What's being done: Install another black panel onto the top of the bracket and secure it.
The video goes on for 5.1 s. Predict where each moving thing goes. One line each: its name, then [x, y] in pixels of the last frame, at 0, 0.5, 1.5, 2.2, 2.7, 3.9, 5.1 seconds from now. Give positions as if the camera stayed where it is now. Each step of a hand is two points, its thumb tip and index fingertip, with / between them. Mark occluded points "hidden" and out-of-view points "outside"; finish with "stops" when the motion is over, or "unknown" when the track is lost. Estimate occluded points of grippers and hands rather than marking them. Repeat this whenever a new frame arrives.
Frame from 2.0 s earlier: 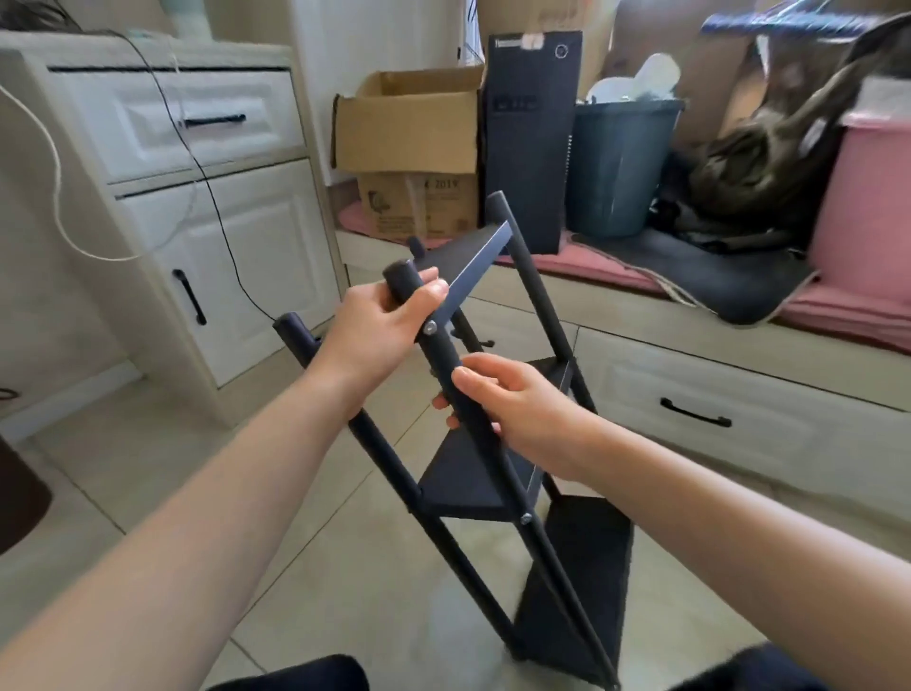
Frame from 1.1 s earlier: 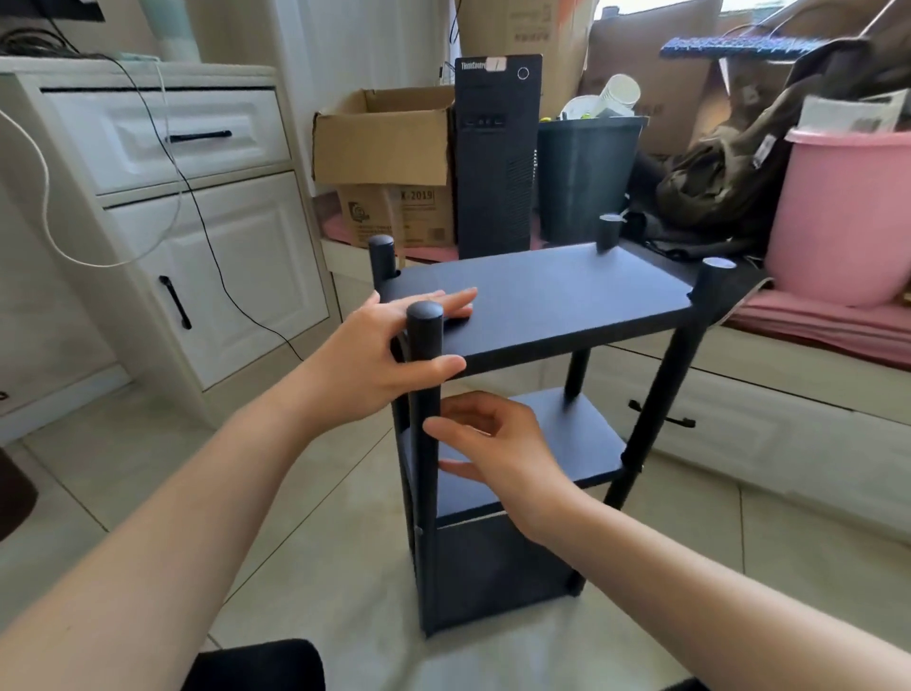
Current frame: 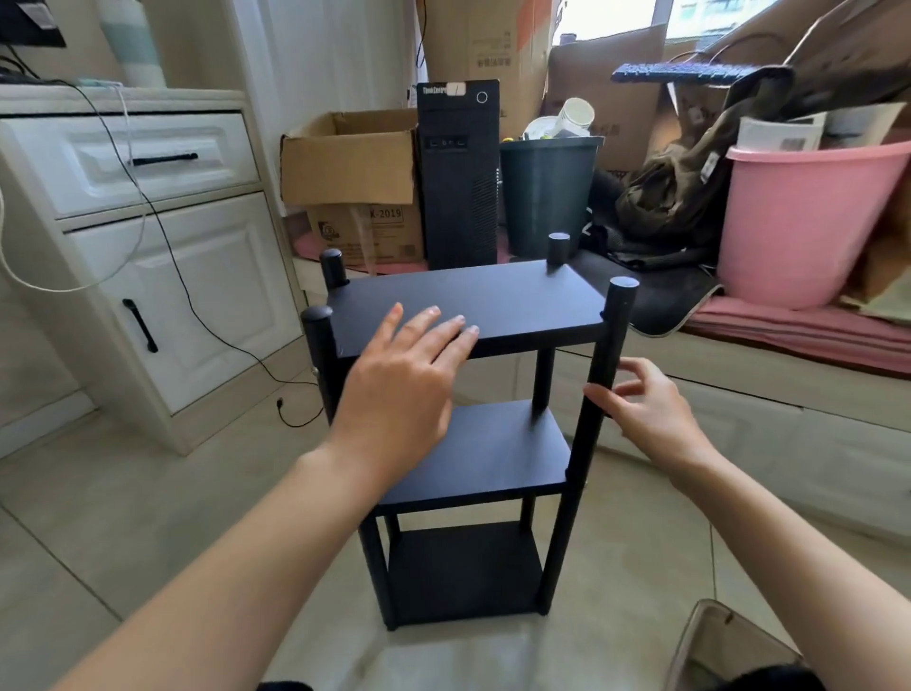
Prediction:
black three-tier shelf rack: [470, 435] [484, 436] [479, 444] [478, 445] [478, 442] [547, 456] [577, 470]
left hand: [430, 388]/[463, 331] [474, 352]/[487, 311] [551, 370]/[564, 327] [554, 368]/[568, 326] [556, 367]/[567, 321] [694, 431]/[664, 367] [704, 428]/[671, 378]
right hand: [586, 382]/[601, 373] [583, 414]/[584, 397] [561, 420]/[561, 419] [555, 419]/[558, 395] [557, 410]/[569, 390] [667, 453]/[671, 405] outside

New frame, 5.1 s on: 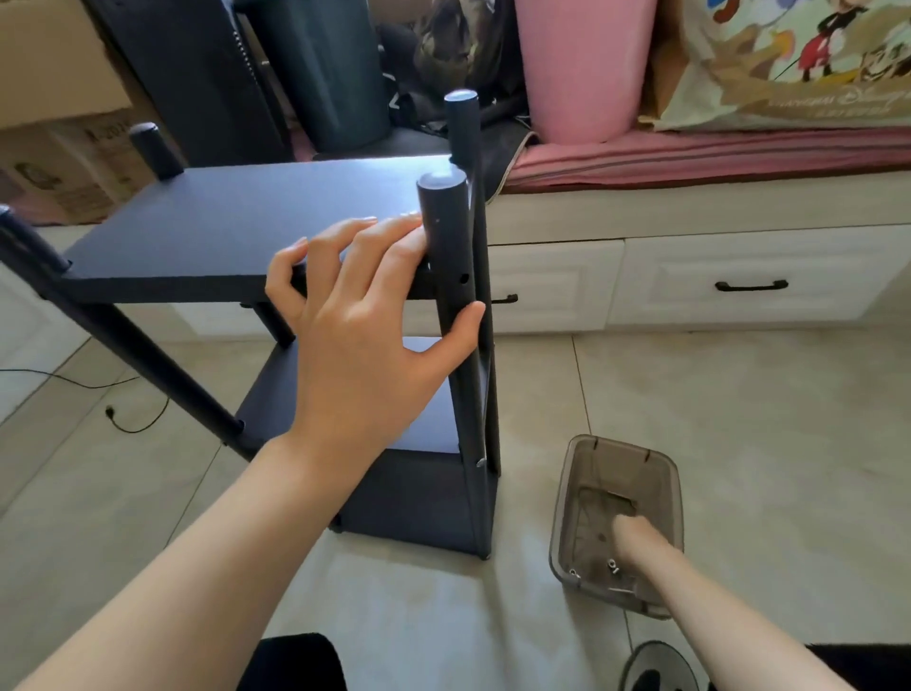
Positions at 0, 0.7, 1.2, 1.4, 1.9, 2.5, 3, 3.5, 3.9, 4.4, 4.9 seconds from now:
black three-tier shelf rack: [356, 385] [358, 371] [331, 384] [311, 390] [311, 387] [307, 391] [299, 397] [294, 400] stops
silver screw: hidden hidden hidden hidden [506, 322] [483, 280] [472, 289] [473, 286] [468, 284] stops
left hand: [468, 290]/[427, 241] [465, 288]/[424, 244] [464, 303]/[418, 240] [440, 303]/[406, 225] [428, 328]/[430, 346] [432, 292]/[454, 276] [424, 280]/[452, 264] stops
right hand: [628, 553]/[620, 548] [590, 564]/[583, 550] [578, 493]/[578, 491] [581, 460]/[586, 474] [507, 326]/[509, 304] [493, 313]/[496, 288] [489, 319]/[486, 295] [484, 308]/[479, 290] [475, 297]/[477, 284] [460, 300]/[482, 293] [467, 300]/[485, 293]

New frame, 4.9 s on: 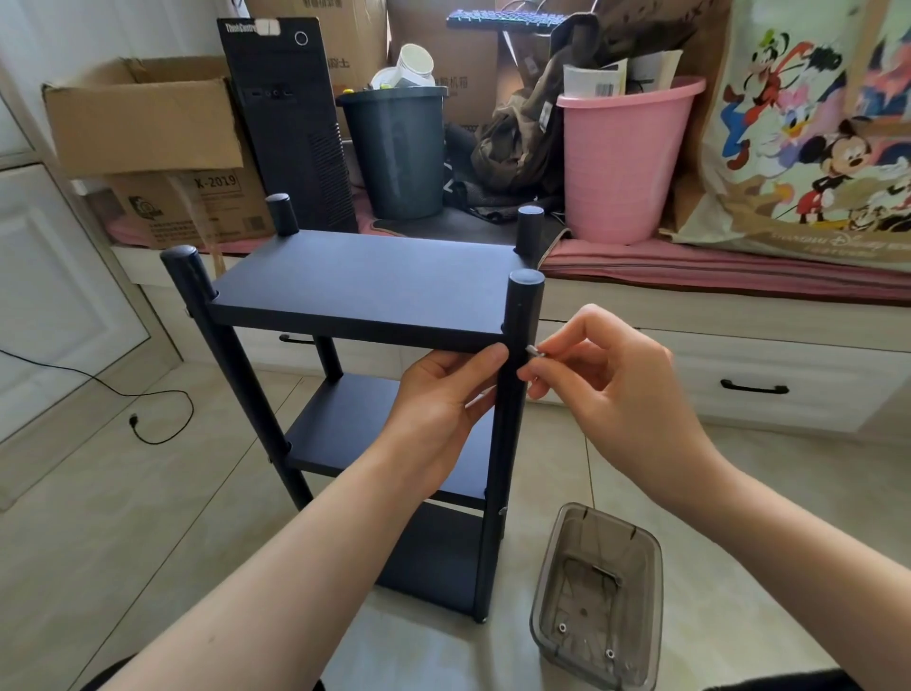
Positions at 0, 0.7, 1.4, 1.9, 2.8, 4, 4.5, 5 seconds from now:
black three-tier shelf rack: [384, 427] [386, 428] [385, 427] [385, 426] [390, 426] [403, 420] [431, 415] [453, 412]
left hand: [500, 343]/[522, 333] [503, 344]/[521, 331] [501, 343]/[521, 331] [503, 343]/[523, 329] [497, 352]/[472, 362] [537, 335]/[503, 292] [531, 336]/[504, 296] [528, 334]/[502, 308]
right hand: [531, 366]/[549, 363] [534, 356]/[539, 358] [531, 359]/[552, 358] [532, 355]/[543, 356] [524, 349]/[509, 285] [578, 414]/[565, 414] [586, 595]/[576, 595] [569, 622]/[567, 620]

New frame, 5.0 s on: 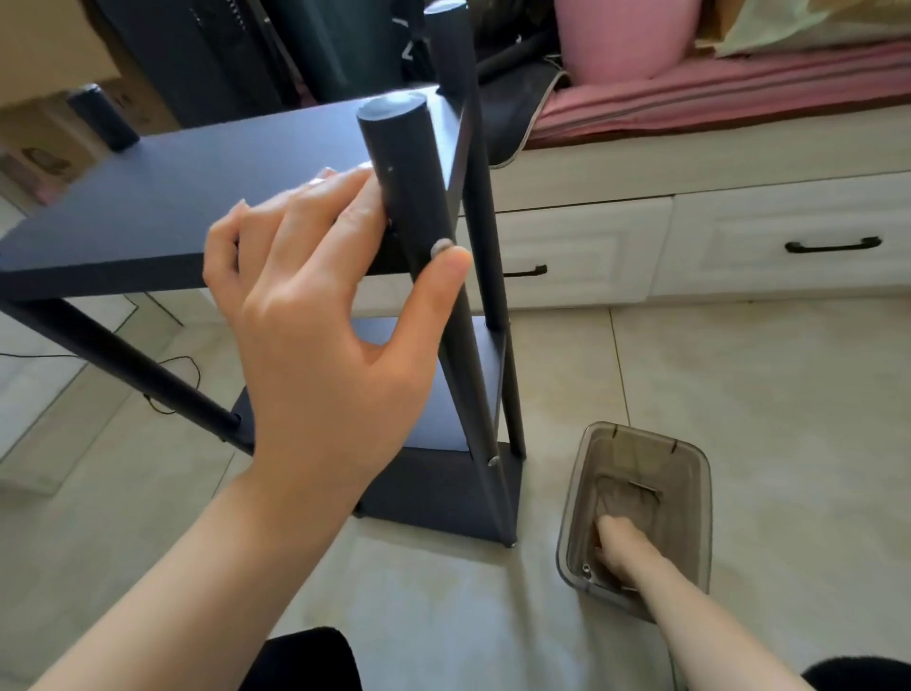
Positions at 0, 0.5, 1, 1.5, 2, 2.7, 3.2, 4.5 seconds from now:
black three-tier shelf rack: [356, 378] [338, 386] [282, 412] [282, 399] [168, 402] outside [140, 497] [270, 494]
silver screw: [441, 248] [441, 247] [444, 244] [425, 249] hidden hidden outside [102, 623]
left hand: [437, 233]/[406, 196] [442, 234]/[406, 189] [443, 239]/[402, 182] [422, 244]/[376, 195] [40, 157]/[0, 143] outside outside [104, 629]/[85, 522]
right hand: [604, 544]/[603, 540] [619, 526]/[617, 522] [524, 374]/[521, 382] [475, 367]/[468, 386] [335, 319]/[341, 342] [52, 368]/[68, 368] [146, 387]/[158, 384] [231, 488]/[238, 483]

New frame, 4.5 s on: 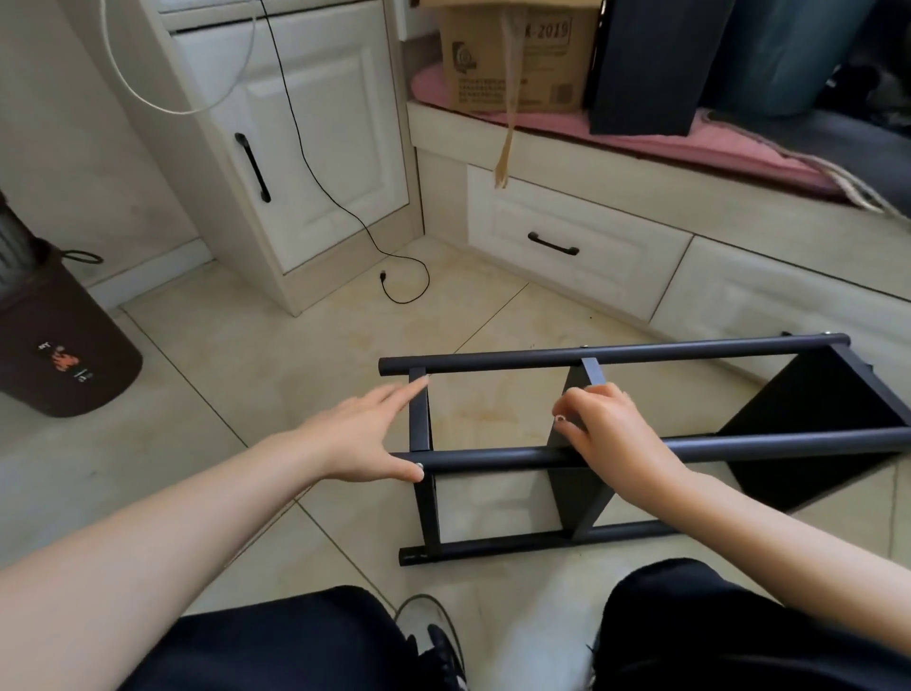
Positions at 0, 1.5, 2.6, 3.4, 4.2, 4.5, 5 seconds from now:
black three-tier shelf rack: [598, 449] [551, 406] [546, 407] stops
left hand: [424, 473]/[429, 376] [428, 438]/[437, 429] [423, 439]/[443, 424] [422, 435]/[434, 433] [421, 438]/[434, 431] [422, 442]/[435, 426] [424, 443]/[437, 433]
right hand: [555, 421]/[553, 418] [428, 448]/[429, 447] [418, 466]/[422, 468] [416, 472]/[424, 472] [415, 470]/[431, 468] [411, 473]/[427, 471] [416, 473]/[423, 474]

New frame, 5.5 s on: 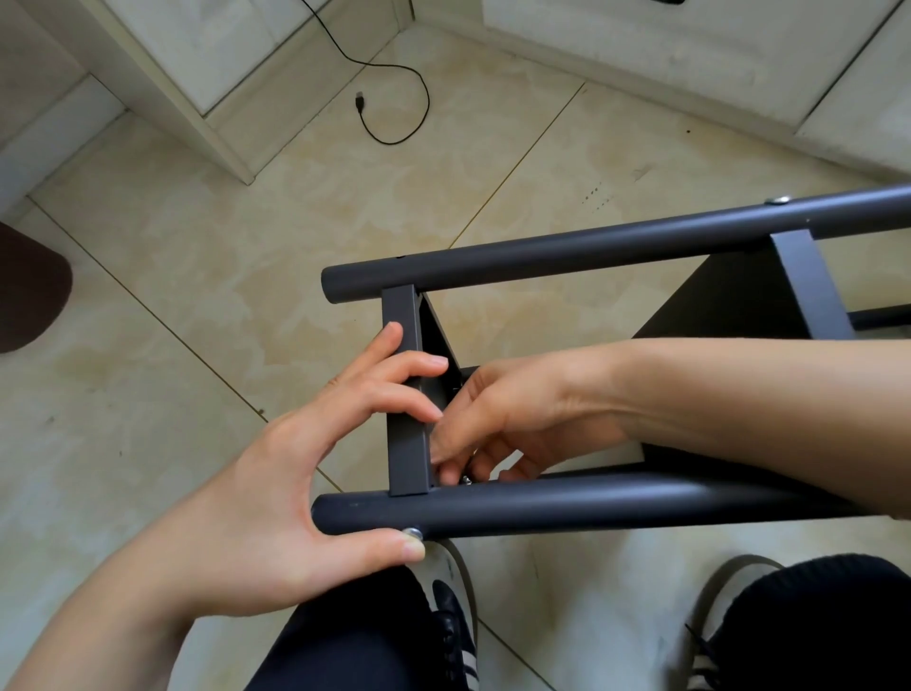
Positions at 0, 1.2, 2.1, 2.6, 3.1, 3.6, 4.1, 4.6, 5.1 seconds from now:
black three-tier shelf rack: [712, 378] [702, 377] [702, 379] [702, 379] [701, 380] [710, 376] [786, 405] [802, 400] outside
silver screw: [413, 534] [412, 530] [411, 530] [411, 529] [411, 529] [412, 526] [412, 499] [421, 465] [450, 347]
dark hex key: [467, 474] hidden hidden hidden hidden hidden hidden [552, 420] [736, 303]
left hand: [435, 503]/[443, 429] [441, 536]/[454, 406] [429, 545]/[453, 418] [426, 505]/[449, 411] [410, 528]/[449, 415] [424, 531]/[441, 419] [430, 517]/[416, 379] [409, 467]/[417, 385] [422, 297]/[398, 196]
right hand: [420, 466]/[437, 485] [427, 469]/[440, 489] [424, 471]/[435, 472] [422, 468]/[428, 487] [414, 462]/[434, 484] [419, 464]/[428, 482] [473, 452]/[483, 476] [495, 442]/[499, 433] [589, 298]/[583, 338]

